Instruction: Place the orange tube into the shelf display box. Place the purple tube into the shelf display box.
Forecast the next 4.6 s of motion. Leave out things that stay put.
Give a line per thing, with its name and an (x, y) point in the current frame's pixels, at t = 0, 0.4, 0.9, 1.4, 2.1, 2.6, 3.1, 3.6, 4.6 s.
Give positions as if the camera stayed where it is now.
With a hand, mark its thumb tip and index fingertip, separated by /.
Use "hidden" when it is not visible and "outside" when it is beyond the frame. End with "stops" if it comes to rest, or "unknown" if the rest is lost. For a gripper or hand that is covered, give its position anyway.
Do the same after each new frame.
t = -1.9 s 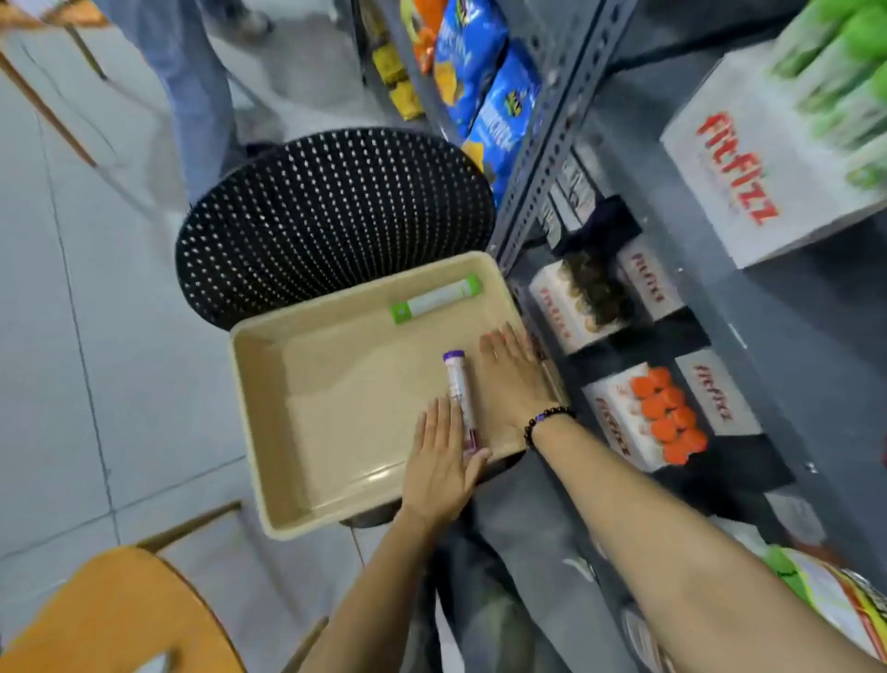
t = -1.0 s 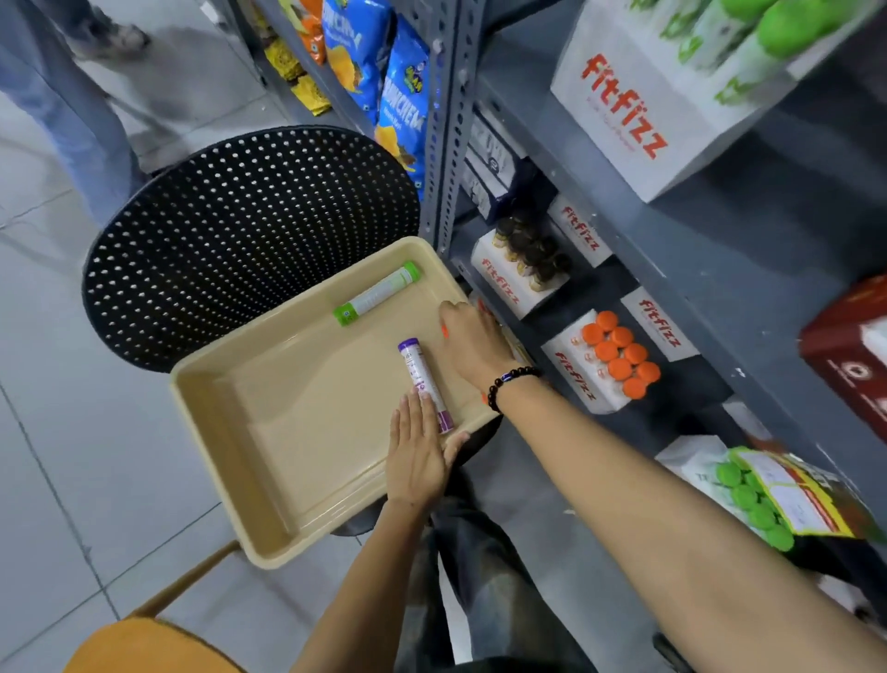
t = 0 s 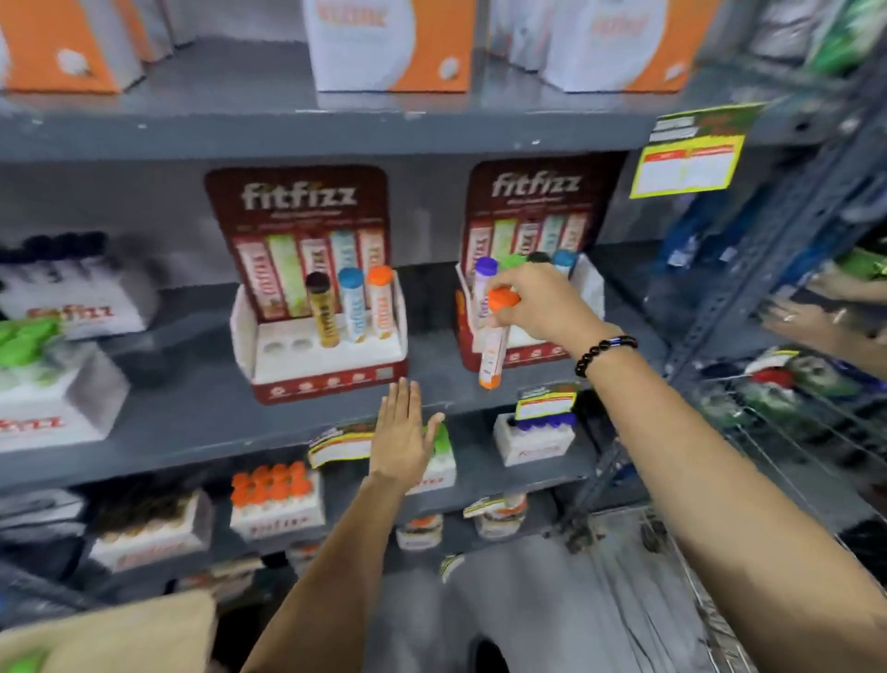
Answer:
orange-capped tube: (496, 339) (588, 294) (603, 288) (598, 273) (589, 271) (587, 275) (588, 276) (585, 277) hidden
left hand: (436, 410)/(408, 381) (470, 378)/(440, 354) (470, 378)/(441, 353) (470, 377)/(441, 354) (470, 377)/(441, 353) (469, 378)/(440, 353) (469, 378)/(440, 354) (422, 431)/(396, 400) outside
right hand: (488, 320)/(485, 294) (594, 278)/(561, 253) (592, 270)/(592, 263) (603, 247)/(589, 232) (592, 252)/(577, 233) (595, 260)/(578, 243) (590, 266)/(577, 236) (468, 295)/(457, 265) outside

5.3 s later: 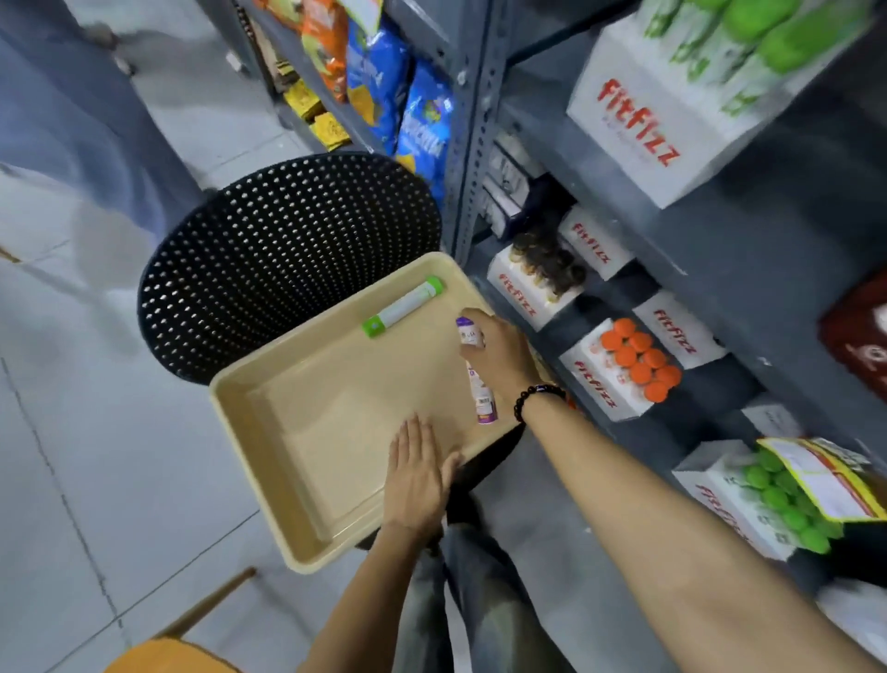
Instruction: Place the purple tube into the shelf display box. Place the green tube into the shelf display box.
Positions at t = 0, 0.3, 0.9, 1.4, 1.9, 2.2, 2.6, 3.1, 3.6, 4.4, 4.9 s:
purple-capped tube: (477, 370) (636, 316) outside outside outside outside stops
green-capped tube: (403, 305) (403, 305) (403, 305) (403, 305) (403, 305) (403, 305) (403, 305) (403, 305) (403, 305) (409, 322) (527, 264)
left hand: (454, 446)/(422, 421) (534, 417)/(500, 390) (806, 334)/(782, 271) (808, 334)/(787, 272) (807, 336)/(786, 271) (808, 337)/(785, 272) (799, 341)/(782, 274) (504, 414)/(466, 402) (430, 425)/(389, 408) (432, 427)/(393, 406) (510, 358)/(471, 353)
right hand: (468, 345)/(462, 315) (632, 279)/(651, 230) outside outside outside outside outside (527, 259)/(504, 227) (436, 305)/(421, 293) (445, 306)/(435, 300) (560, 259)/(537, 235)

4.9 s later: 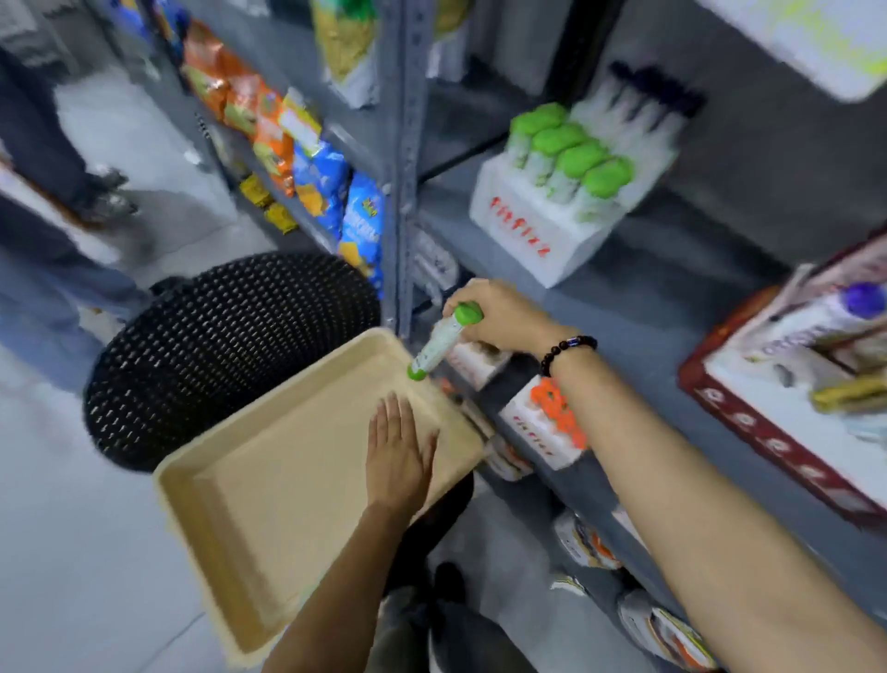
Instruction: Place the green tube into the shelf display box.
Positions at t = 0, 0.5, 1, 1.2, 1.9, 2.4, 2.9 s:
green-capped tube: (443, 340) (854, 349) outside outside outside outside (886, 362)
left hand: (437, 422)/(406, 419) (624, 363)/(613, 317) (666, 382)/(651, 335) (668, 384)/(653, 335) (671, 390)/(659, 336) (669, 389)/(655, 335) (667, 388)/(651, 335)
right hand: (468, 335)/(448, 316) outside/(863, 299) outside outside outside outside (868, 318)/outside

